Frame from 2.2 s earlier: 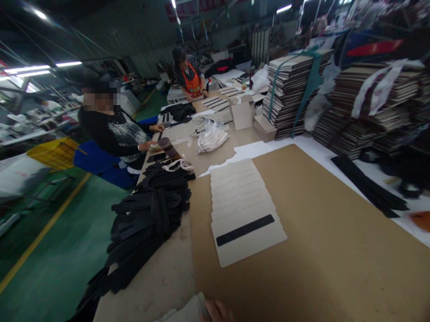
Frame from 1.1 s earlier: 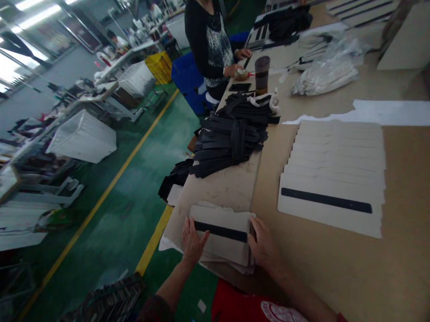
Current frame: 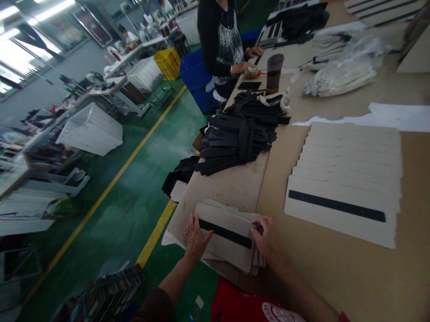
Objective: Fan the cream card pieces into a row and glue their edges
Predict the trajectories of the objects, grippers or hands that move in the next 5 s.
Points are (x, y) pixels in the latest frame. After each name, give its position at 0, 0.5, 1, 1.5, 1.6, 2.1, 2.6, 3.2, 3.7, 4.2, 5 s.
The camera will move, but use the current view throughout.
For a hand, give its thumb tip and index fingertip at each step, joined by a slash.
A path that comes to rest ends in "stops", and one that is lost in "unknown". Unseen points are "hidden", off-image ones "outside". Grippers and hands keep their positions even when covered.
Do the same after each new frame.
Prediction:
cream card with black strip: (224, 236) (237, 234) (332, 218) (333, 214) (327, 214) (339, 219) (339, 219) (339, 219) hidden hidden hidden
cream card with black strip: hidden hidden (225, 232) (225, 232) (225, 232) (225, 232) (226, 236) (251, 229) (333, 225) (330, 222) (334, 231)
left hand: (210, 229)/(196, 215) (203, 225)/(191, 213) (206, 226)/(195, 209) (204, 227)/(199, 212) (205, 225)/(193, 211) (209, 227)/(195, 213) (209, 227)/(196, 213) (203, 223)/(192, 211) (206, 224)/(193, 208) stops
right hand: (254, 230)/(251, 225) (268, 225)/(263, 224) (385, 211)/(378, 208) (386, 207)/(388, 203) (376, 209)/(384, 203) (257, 225)/(254, 215) (256, 232)/(252, 218) (281, 222)/(279, 212) (389, 224)/(386, 216) (382, 223)/(387, 216) (257, 230)/(255, 220)

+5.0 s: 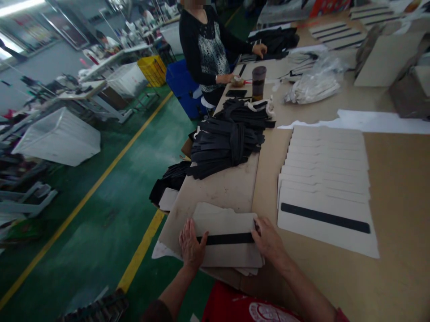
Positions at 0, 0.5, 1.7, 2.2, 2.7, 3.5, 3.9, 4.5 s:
cream card with black strip: (226, 241) (225, 241) (314, 223) (320, 227) (320, 227) hidden hidden hidden
cream card with black strip: hidden hidden (226, 236) (226, 236) (224, 237) (311, 231) (319, 236) (319, 236)
right hand: (254, 229)/(252, 220) (247, 229)/(249, 224) (356, 218)/(359, 214) (266, 231)/(264, 220) (250, 229)/(249, 227) (356, 231)/(354, 229) (327, 231)/(330, 224) (257, 235)/(261, 229)

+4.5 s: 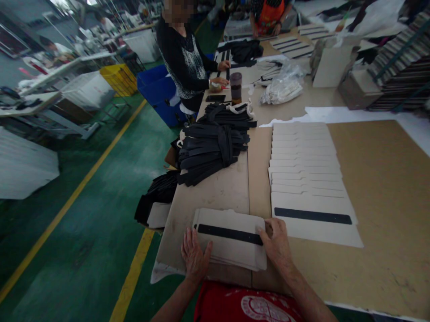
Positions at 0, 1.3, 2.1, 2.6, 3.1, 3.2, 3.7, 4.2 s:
cream card with black strip: (229, 237) (317, 230) (317, 230) hidden hidden hidden hidden hidden
cream card with black strip: hidden (224, 238) (225, 239) (301, 238) (312, 238) stops
cream card with black strip: hidden hidden hidden (232, 233) (232, 233) (232, 233) (229, 236) (291, 247)
right hand: (260, 228)/(262, 223) (271, 228)/(268, 217) (252, 232)/(253, 227) (335, 226)/(330, 217) (345, 226)/(349, 218) (326, 227)/(330, 217) (255, 234)/(254, 221) (312, 237)/(307, 231)

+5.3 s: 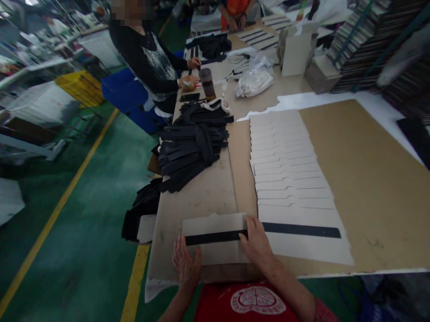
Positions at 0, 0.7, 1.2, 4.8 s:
cream card with black strip: (216, 239) (283, 249) (298, 241) hidden
left hand: (195, 246)/(182, 236) (241, 239)/(233, 222) (258, 233)/(255, 222) unknown
right hand: (243, 234)/(243, 217) (317, 232)/(318, 223) (337, 231)/(340, 222) unknown

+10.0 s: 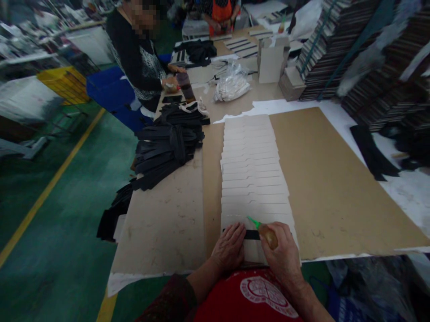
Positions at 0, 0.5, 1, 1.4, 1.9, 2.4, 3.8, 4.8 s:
amber glue bottle with green nozzle: (268, 235) (279, 235) (298, 239) (314, 241) (310, 240) (314, 230) (295, 227) (259, 221)
right hand: (264, 234)/(266, 227) (275, 236)/(278, 230) (292, 239)/(297, 233) (309, 240)/(315, 235) (301, 236)/(310, 235) (306, 225)/(316, 225) (288, 226)/(297, 221) (256, 222)/(260, 215)

